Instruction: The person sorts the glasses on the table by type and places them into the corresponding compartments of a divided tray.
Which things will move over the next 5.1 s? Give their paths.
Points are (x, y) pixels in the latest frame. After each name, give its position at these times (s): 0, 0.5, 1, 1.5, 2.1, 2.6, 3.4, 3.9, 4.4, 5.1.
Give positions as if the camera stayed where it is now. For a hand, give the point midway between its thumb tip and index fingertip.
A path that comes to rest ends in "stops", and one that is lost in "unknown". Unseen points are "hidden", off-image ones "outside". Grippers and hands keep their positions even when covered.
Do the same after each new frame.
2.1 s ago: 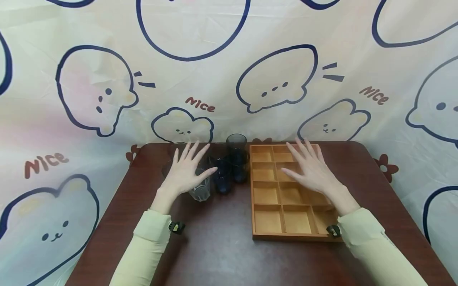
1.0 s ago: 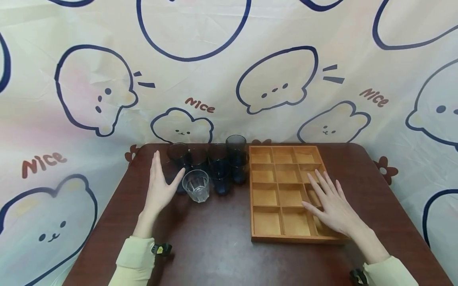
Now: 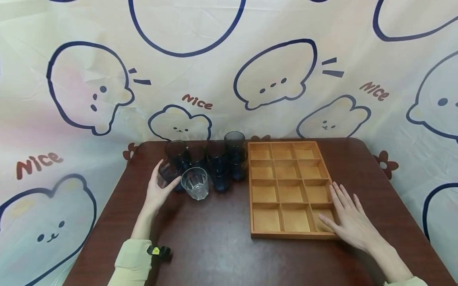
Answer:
smoky gray drinking glass: (172, 176) (172, 175) (172, 175) (167, 175) (162, 173) (178, 172) (227, 157) (248, 141) (261, 137) (266, 137)
left hand: (166, 169) (167, 169) (169, 170) (163, 168) (156, 163) (169, 159) (221, 142) (244, 128) (256, 124) (263, 129)

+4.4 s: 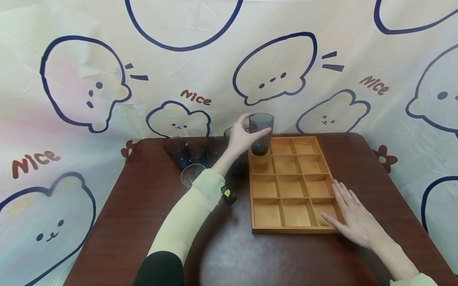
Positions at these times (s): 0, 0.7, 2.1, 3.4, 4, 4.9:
left hand: (256, 120) (263, 125) (261, 136) (247, 137) (205, 134) (164, 151)

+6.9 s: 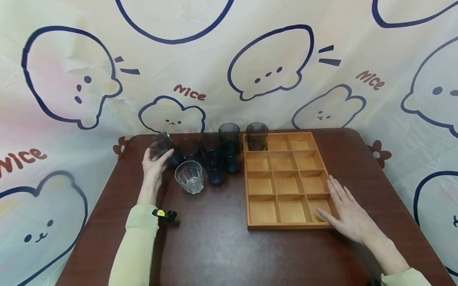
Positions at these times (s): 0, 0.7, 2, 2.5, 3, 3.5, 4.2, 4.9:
smoky gray drinking glass: (166, 150) (157, 153) (192, 149) (231, 152) (257, 157) (265, 155) stops
left hand: (160, 146) (149, 147) (189, 143) (230, 146) (254, 151) (260, 148) (259, 146) (258, 152)

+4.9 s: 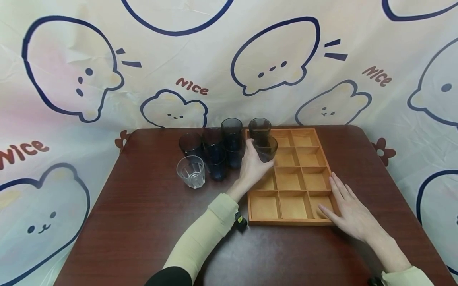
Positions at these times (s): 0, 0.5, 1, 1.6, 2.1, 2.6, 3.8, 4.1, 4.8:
smoky gray drinking glass: (192, 146) (192, 146) (192, 146) (192, 146) (192, 146) (191, 146) (186, 146) (180, 142) (173, 132)
left hand: (260, 148) (259, 146) (250, 145) (184, 135) (178, 142) (184, 144) (181, 141) (174, 135) (165, 121)

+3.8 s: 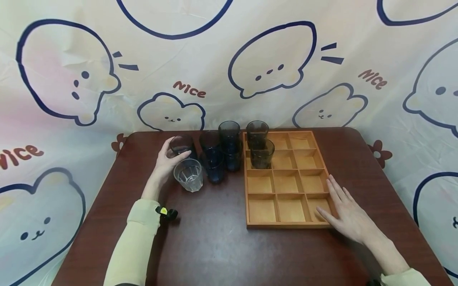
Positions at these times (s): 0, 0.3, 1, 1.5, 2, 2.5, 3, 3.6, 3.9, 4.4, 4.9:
smoky gray drinking glass: (183, 149) (177, 145) (170, 135) (182, 140) (207, 150) (229, 158) (251, 166) (259, 169) (258, 169) (259, 172) (259, 174)
left hand: (179, 144) (172, 138) (162, 124) (175, 128) (203, 140) (230, 149) (249, 159) (256, 164) (256, 165) (256, 168) (258, 172)

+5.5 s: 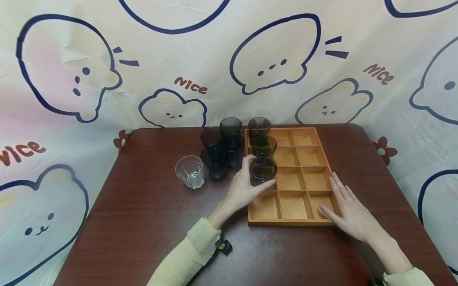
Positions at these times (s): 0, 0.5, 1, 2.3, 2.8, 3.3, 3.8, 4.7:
tall smoky gray drinking glass: (212, 141) (212, 141) (212, 141) (212, 141) (212, 144) hidden hidden (180, 130)
left hand: (260, 168) (242, 160) (205, 134) (200, 139) (207, 143) unknown

